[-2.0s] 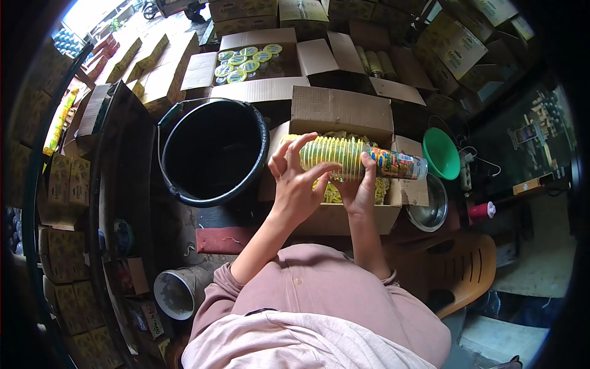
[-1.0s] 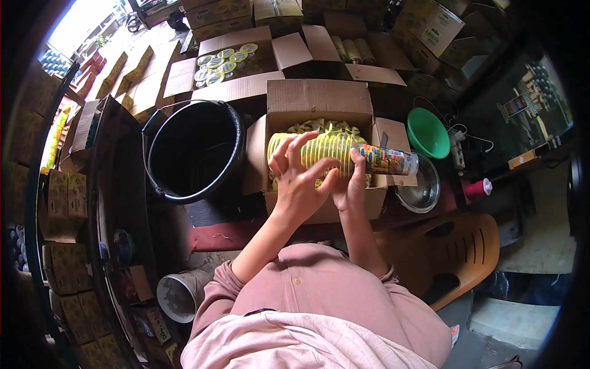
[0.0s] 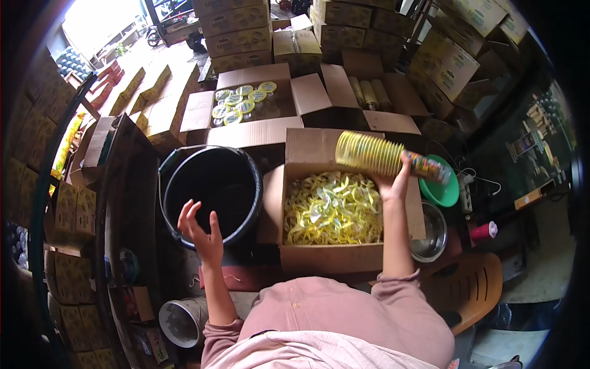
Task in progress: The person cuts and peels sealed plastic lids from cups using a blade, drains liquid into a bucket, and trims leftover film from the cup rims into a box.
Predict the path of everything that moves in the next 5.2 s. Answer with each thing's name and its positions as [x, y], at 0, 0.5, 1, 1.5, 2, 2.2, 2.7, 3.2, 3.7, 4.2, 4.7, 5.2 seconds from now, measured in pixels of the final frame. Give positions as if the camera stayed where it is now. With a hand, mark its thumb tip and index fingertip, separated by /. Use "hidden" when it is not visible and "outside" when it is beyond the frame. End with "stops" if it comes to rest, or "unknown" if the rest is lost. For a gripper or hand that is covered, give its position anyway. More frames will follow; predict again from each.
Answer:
stack of nested yellow-rimmed cups: [391, 159] [355, 117] [342, 113] stops
clear lemon drink cup with yellow rim: hidden hidden hidden [271, 105] [282, 107] [279, 95] [252, 194] [202, 216] [190, 208] stops
flat metal blade: [394, 198] [394, 198] [394, 198] [394, 198] [394, 198] [394, 198] [394, 198] [394, 198] [395, 201] [229, 183] [154, 217] [154, 215]
left hand: [213, 214]/[202, 204] [211, 211]/[203, 205] [213, 210]/[204, 205] [203, 213]/[196, 213] [202, 219]/[196, 218] [205, 217]/[196, 214] [232, 198]/[265, 191] [203, 216]/[193, 201] [199, 207]/[183, 196] [210, 215]/[191, 200] [206, 219]/[189, 197] [206, 221]/[191, 198]
right hand: [404, 154]/[392, 150] [345, 106]/[362, 108] [342, 97]/[361, 92] [265, 104]/[276, 96] [276, 102]/[285, 97] [278, 90]/[286, 85] [270, 221]/[263, 214] [400, 206]/[402, 209] [395, 201]/[400, 200] [271, 178]/[268, 169] [202, 207]/[184, 206] [205, 209]/[186, 211]

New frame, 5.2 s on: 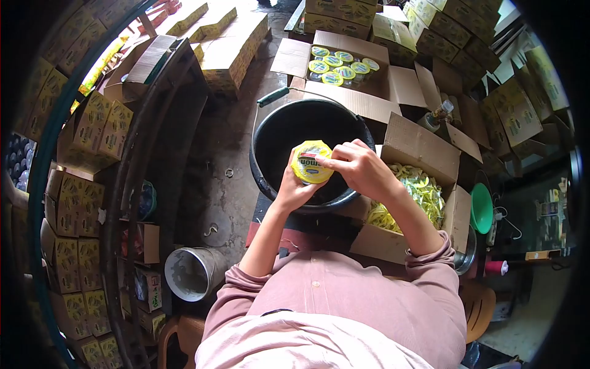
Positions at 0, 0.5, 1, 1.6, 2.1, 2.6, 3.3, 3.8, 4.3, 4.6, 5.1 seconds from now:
clear lemon drink cup with yellow rim: [312, 164] [309, 159] [309, 162] [310, 162] [312, 163] [295, 153] [291, 125] [292, 175] [310, 182] [308, 188] [313, 189]
flat metal blade: [313, 158] [349, 138] [312, 152] [313, 157] [320, 168] [369, 183] [396, 204] [435, 225] [459, 236] [463, 236] [459, 225]
left hand: [327, 180]/[316, 149] [323, 172]/[305, 146] [327, 172]/[301, 147] [326, 171]/[302, 149] [326, 172]/[303, 149] [312, 161]/[319, 136] [306, 133]/[312, 120] [302, 192]/[299, 170] [318, 196]/[301, 177] [316, 196]/[300, 178] [320, 207]/[301, 185]
right hand: [340, 168]/[318, 162] [372, 149]/[360, 141] [326, 168]/[320, 154] [326, 172]/[319, 160] [337, 182]/[328, 171] [376, 198]/[375, 183] [398, 218]/[404, 203] [433, 238]/[440, 224] [453, 247]/[462, 236] [456, 246]/[464, 236] [454, 238]/[461, 227]

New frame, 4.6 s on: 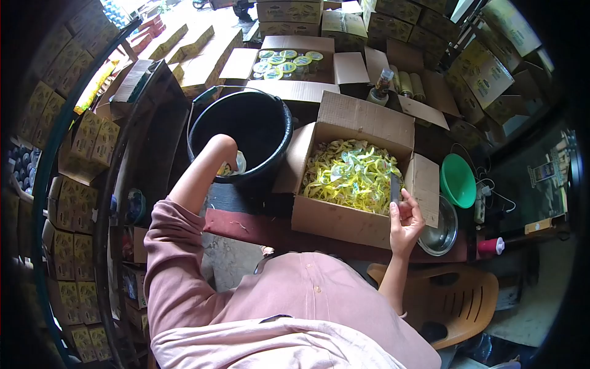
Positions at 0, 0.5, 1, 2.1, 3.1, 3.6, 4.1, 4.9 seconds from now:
clear lemon drink cup with yellow rim: [230, 163] [233, 162] [283, 136] [333, 151] [343, 169] [348, 148] [356, 160] [345, 176]
flat metal blade: [395, 189] [388, 178] [367, 153] [345, 145] [360, 154] [370, 142] [367, 153] [360, 159]
left hand: [237, 169]/[225, 157] [238, 176]/[225, 161] [284, 129]/[285, 116] [336, 173]/[330, 131] [339, 192]/[360, 178] [350, 169]/[348, 130] [356, 182]/[352, 142] [341, 195]/[364, 188]
right hand: [393, 205]/[402, 191] [388, 195]/[395, 182] [363, 167]/[371, 153] [368, 152]/[363, 143] [371, 153]/[370, 135] [383, 148]/[383, 126] [385, 152]/[388, 133] [376, 161]/[378, 138]

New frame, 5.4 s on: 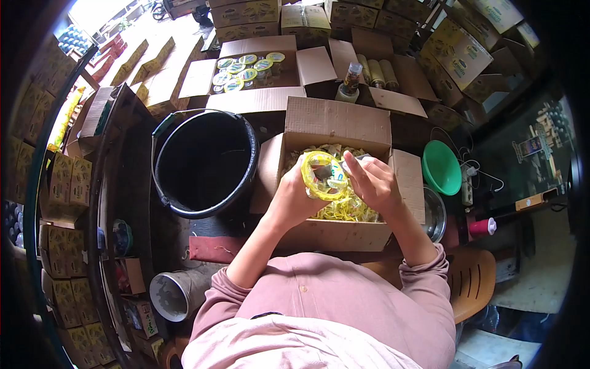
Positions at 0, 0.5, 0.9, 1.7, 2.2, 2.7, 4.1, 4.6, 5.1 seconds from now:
clear lemon drink cup with yellow rim: [321, 179] [323, 201] [314, 208] [305, 204] [315, 195] [327, 187] [312, 205] [313, 210] [325, 203]
flat metal blade: [326, 172] [329, 185] [332, 181] [326, 178] [345, 176] [344, 173] [331, 183] [348, 175] [401, 201]
left hand: [332, 192]/[324, 164] [329, 220]/[340, 192] [308, 220]/[340, 215] [283, 193]/[318, 209] [314, 181]/[330, 172] [337, 208]/[334, 177] [314, 214]/[337, 202] [302, 228]/[339, 212] [326, 227]/[336, 192]
right hand: [351, 172]/[346, 150] [349, 183]/[344, 164] [343, 187]/[342, 167] [330, 186]/[332, 164] [351, 181]/[348, 163] [354, 177]/[351, 159] [343, 182]/[342, 166] [359, 168]/[367, 149] [399, 203]/[411, 188]

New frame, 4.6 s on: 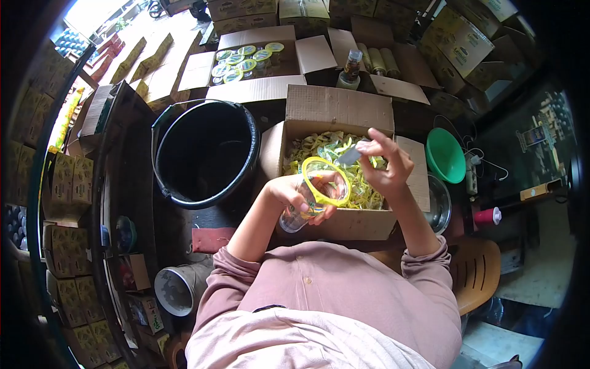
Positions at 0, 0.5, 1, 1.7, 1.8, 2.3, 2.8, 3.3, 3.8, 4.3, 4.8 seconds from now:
clear lemon drink cup with yellow rim: [314, 194] [327, 188] [239, 162] [227, 131] [228, 150] [227, 151] [281, 171] [285, 172] [288, 183] [292, 178] [294, 178]
flat metal blade: [349, 157] [405, 188] [405, 191] [405, 191] [405, 191] [405, 191] [405, 191] [405, 191] [412, 207] [353, 153] [326, 157]
left hand: [303, 213]/[342, 197] [328, 212]/[339, 176] [263, 182]/[243, 143] [269, 224]/[275, 190] [252, 239]/[268, 203] [175, 181]/[169, 173] [280, 172]/[269, 152] [304, 193]/[278, 158] [311, 193]/[295, 170] [312, 194]/[287, 158] [321, 196]/[281, 158]
right hand: [362, 151]/[369, 130] [403, 190]/[415, 175] [405, 191]/[419, 179] [244, 136]/[246, 107] [235, 154]/[225, 131] [238, 158]/[230, 140] [301, 193]/[306, 177] [410, 206]/[412, 211] [414, 223]/[414, 219] [347, 175]/[349, 172] [327, 179]/[332, 169]

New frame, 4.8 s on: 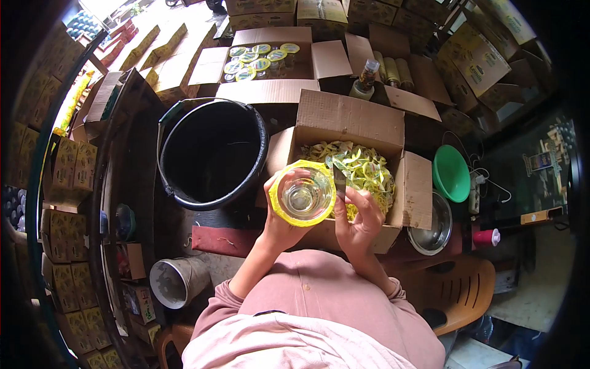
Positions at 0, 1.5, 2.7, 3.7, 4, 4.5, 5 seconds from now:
clear lemon drink cup with yellow rim: [302, 194] hidden [310, 201] [314, 196] [317, 198] [315, 198] [317, 202]
flat metal blade: [339, 181] [345, 181] [342, 192] [347, 191] [348, 184] [345, 183] [343, 180]
right hand: [336, 198]/[342, 188] [343, 200]/[350, 186] [341, 209]/[353, 194] [344, 205]/[355, 194] [349, 201]/[354, 187] [347, 201]/[352, 187] [347, 200]/[350, 182]

